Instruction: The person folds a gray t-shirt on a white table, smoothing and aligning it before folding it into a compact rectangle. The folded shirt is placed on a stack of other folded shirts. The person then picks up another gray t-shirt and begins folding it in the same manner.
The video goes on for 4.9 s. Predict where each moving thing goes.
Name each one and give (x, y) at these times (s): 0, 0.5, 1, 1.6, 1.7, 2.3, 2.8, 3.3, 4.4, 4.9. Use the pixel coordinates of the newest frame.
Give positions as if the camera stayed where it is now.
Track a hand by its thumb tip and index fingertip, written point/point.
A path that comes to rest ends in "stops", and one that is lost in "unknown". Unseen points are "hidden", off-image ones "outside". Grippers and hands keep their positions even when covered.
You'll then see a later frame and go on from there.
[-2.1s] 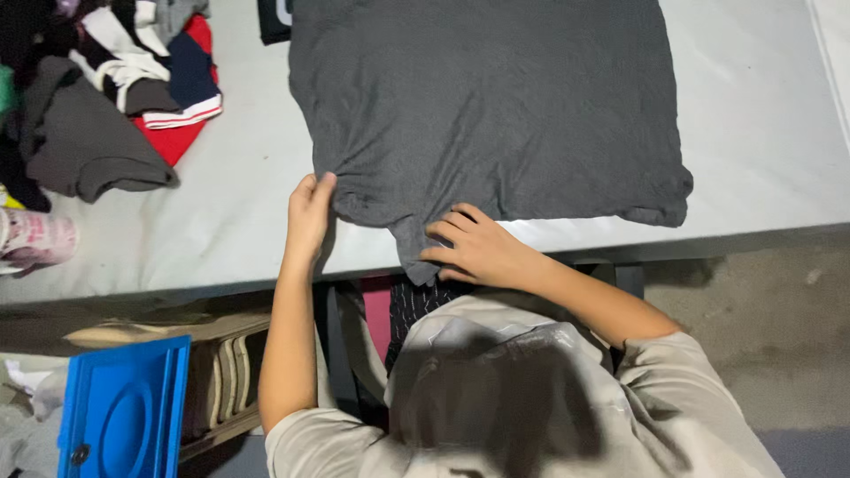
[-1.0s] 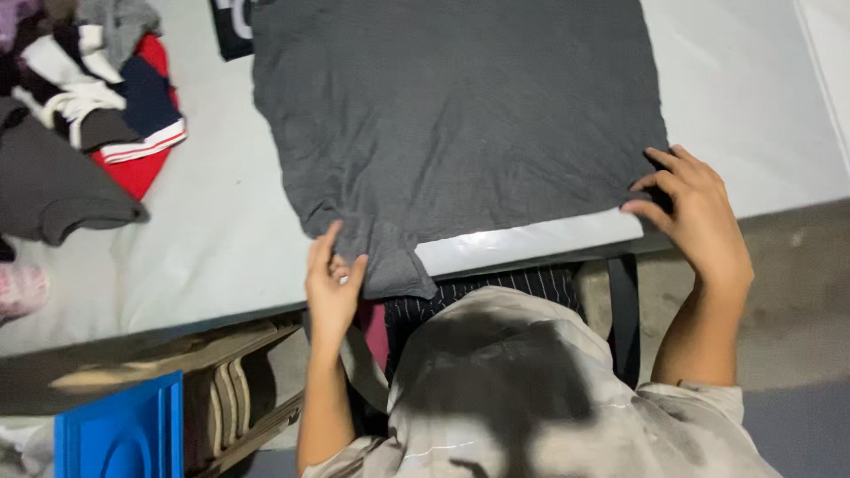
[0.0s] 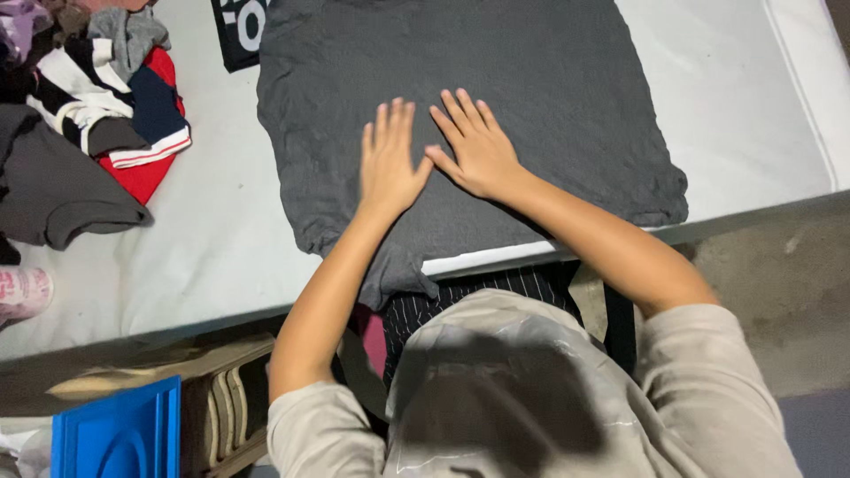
left hand: (432, 150)/(407, 107) (356, 167)/(301, 132) (431, 56)/(416, 22) (346, 89)/(312, 61) (388, 80)/(363, 46) (347, 95)/(327, 65) (444, 113)/(428, 75) (357, 187)/(318, 149) (375, 147)/(334, 112) (400, 75)/(379, 38)
right hand: (428, 153)/(436, 105) (588, 100)/(635, 51) (427, 57)/(430, 19) (552, 23)/outside (503, 42)/outside (550, 57)/(579, 11) (455, 119)/(457, 75) (587, 123)/(616, 75) (530, 112)/(550, 62) (477, 32)/outside

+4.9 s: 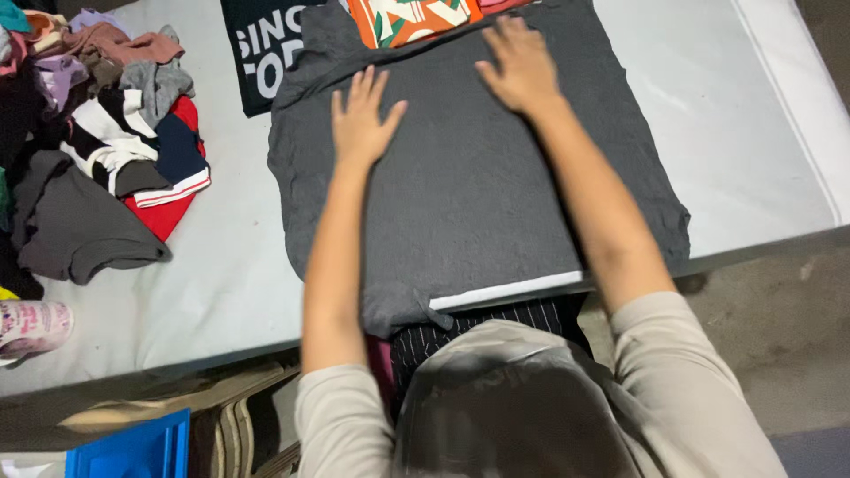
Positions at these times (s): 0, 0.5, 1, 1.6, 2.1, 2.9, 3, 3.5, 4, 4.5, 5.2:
dark gray t-shirt: (471, 157) (471, 157) (465, 141) (459, 149) (454, 97) (453, 108) (451, 108) (449, 112) (455, 118) (447, 129) (447, 129)
left hand: (405, 106)/(385, 71) (306, 132)/(278, 104) (378, 329)/(353, 287) (344, 294)/(341, 289) (284, 119)/(304, 140) (291, 163)/(285, 179) (287, 163)/(282, 178) (303, 180)/(286, 192) (317, 155)/(305, 152) (444, 164)/(450, 153) (469, 197)/(474, 156)
right hand: (480, 64)/(491, 27) (564, 48)/(580, 8) (639, 257)/(643, 221) (661, 200)/(660, 195) (625, 11)/(616, 47) (616, 68)/(625, 55) (623, 74)/(634, 61) (628, 82)/(642, 70) (649, 61)/(652, 53) (590, 91)/(586, 87) (546, 139)/(544, 99)

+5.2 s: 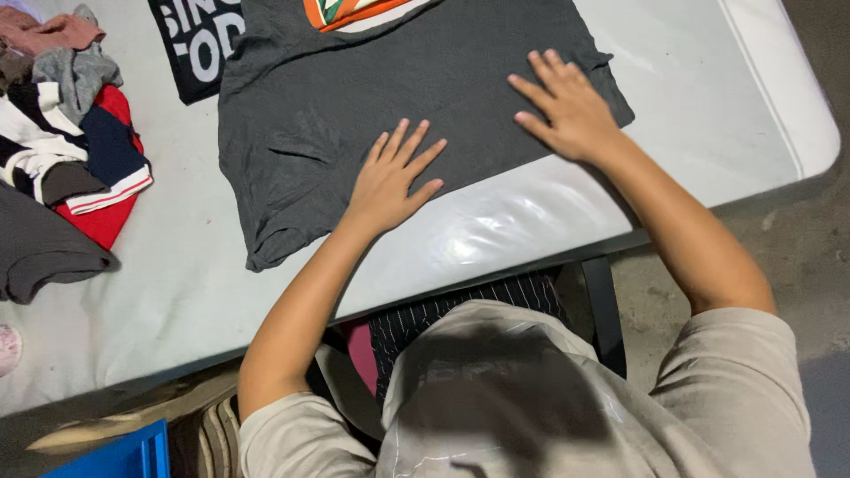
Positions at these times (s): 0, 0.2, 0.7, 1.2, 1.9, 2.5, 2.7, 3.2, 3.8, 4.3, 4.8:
dark gray t-shirt: (414, 113) (414, 113) (420, 101) (447, 102) (423, 93) (427, 89) (423, 88) (415, 104) (424, 133) (428, 149) (428, 149)
left hand: (442, 185)/(445, 142) (428, 189)/(426, 147) (267, 156)/(256, 123) (296, 131)/(283, 114) (296, 179)/(286, 149) (299, 151)/(287, 153) (288, 147)/(276, 148) (286, 242)/(275, 231) (281, 263)/(267, 253) (395, 120)/(396, 93) (312, 135)/(285, 107)
right hand: (517, 120)/(512, 79) (544, 102)/(546, 60) (439, 85)/(440, 64) (332, 104)/(341, 93) (370, 168)/(334, 154) (375, 167)/(361, 163) (393, 173)/(375, 162) (598, 142)/(595, 124) (616, 145)/(619, 138) (420, 111)/(407, 76) (534, 37)/(537, 3)

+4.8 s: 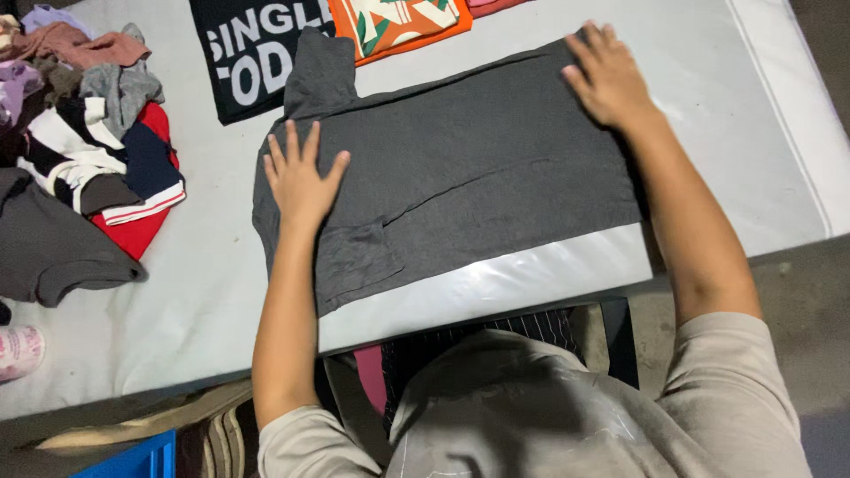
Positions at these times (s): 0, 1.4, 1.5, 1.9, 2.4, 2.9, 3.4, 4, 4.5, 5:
dark gray t-shirt: (452, 173) (460, 181) (458, 183) (465, 174) (474, 175) (454, 186) stops
left hand: (341, 154)/(316, 126) (298, 216)/(283, 210) (306, 224)/(293, 219) (316, 189)/(308, 209) (322, 212)/(313, 225) (273, 174)/(268, 169) (276, 172)/(268, 161) (405, 193)/(396, 154) stops
right hand: (566, 70)/(570, 36) (646, 113)/(644, 102) (645, 119)/(639, 108) (430, 147)/(441, 144) (369, 162)/(393, 157) (587, 73)/(581, 68) (576, 88)/(576, 82) (509, 159)/(520, 113) (571, 94)/(562, 77) (589, 71)/(596, 65)

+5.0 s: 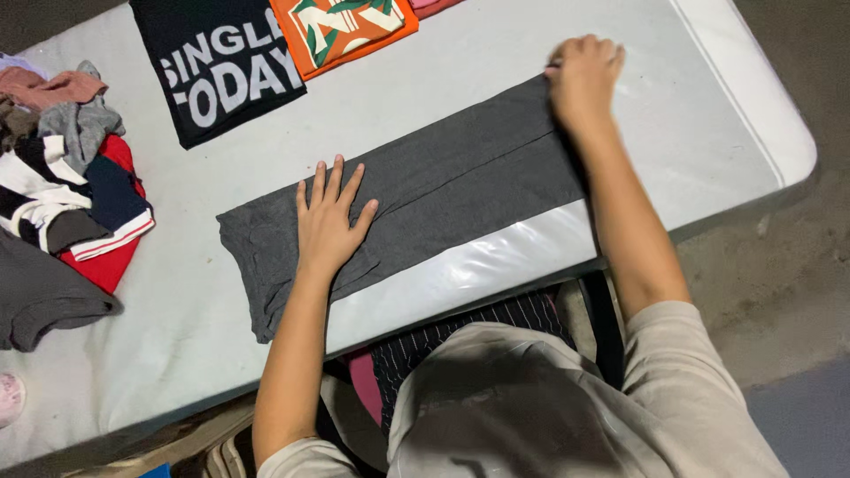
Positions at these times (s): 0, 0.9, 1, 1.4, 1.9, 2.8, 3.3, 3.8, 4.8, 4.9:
left hand: (376, 204)/(361, 169) (377, 205)/(362, 168) (377, 205)/(362, 168) (375, 205)/(360, 167) (343, 192)/(327, 160) (307, 212)/(260, 191) (333, 214)/(283, 183) (373, 213)/(370, 203) (371, 166)/(361, 162) (369, 166)/(360, 165)
right hand: (541, 69)/(547, 63) (539, 105)/(571, 68) (515, 114)/(542, 75) (378, 215)/(373, 168) (544, 146)/(566, 96) (511, 126)/(520, 89) (561, 125)/(591, 124) (589, 111)/(589, 99) (544, 74)/(554, 72) (553, 69)/(563, 70)

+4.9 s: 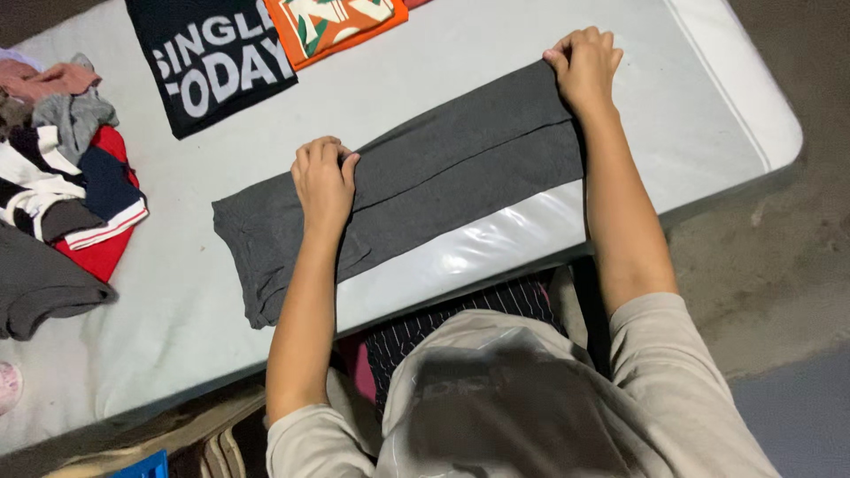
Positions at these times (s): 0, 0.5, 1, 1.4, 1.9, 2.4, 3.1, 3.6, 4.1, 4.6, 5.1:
dark gray t-shirt: (414, 183) (405, 188) (403, 188) (416, 176) (357, 202) (344, 196) (349, 197) (351, 199) (341, 193) stops
left hand: (357, 156)/(347, 155) (410, 183)/(403, 144) (408, 181)/(401, 144) (414, 177)/(406, 140) (388, 123)/(419, 125) (273, 201)/(297, 195) (243, 177)/(263, 202) (246, 180)/(238, 189) (359, 156)/(348, 125) (283, 201)/(259, 179) (365, 168)/(352, 142)
right hand: (546, 54)/(556, 54) (443, 159)/(437, 119) (549, 110)/(586, 88) (556, 102)/(575, 99) (412, 125)/(398, 104) (368, 167)/(359, 135) (367, 185)/(361, 148) (365, 122)/(375, 120) (370, 158)/(364, 124) stops

